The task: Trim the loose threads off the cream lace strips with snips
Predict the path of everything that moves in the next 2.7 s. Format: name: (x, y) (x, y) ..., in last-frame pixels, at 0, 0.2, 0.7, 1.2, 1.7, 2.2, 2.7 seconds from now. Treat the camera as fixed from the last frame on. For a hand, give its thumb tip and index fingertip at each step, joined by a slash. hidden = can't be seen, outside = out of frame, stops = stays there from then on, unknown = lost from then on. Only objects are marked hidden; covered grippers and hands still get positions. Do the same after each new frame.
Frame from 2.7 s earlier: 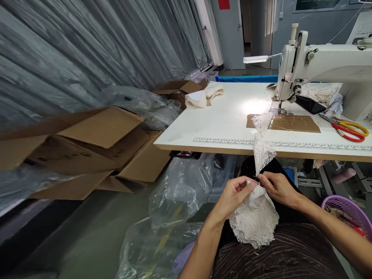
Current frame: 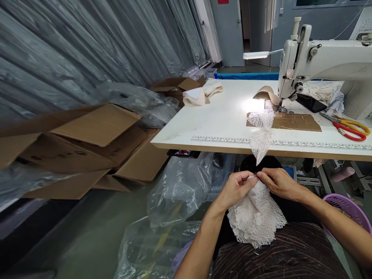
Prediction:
blue thread snips: (257, 176) (267, 179) (281, 188) (274, 166) (276, 176) (259, 164) (258, 165)
chained cream lace strip: (262, 135) (262, 135) (262, 135) (259, 136) (257, 141) stops
beige bra cup: (267, 94) (267, 94) (267, 94) (262, 102) (262, 108) stops
left hand: (262, 179)/(260, 185) (262, 180)/(261, 183) (258, 170)/(254, 164) (265, 185)/(273, 185) (257, 164)/(263, 165) (258, 166)/(258, 169) (258, 167)/(257, 171)
right hand: (255, 173)/(266, 184) (257, 180)/(264, 186) (267, 188)/(274, 192) (259, 167)/(258, 168) (261, 179)/(264, 183) (258, 160)/(267, 175) (257, 162)/(267, 176)

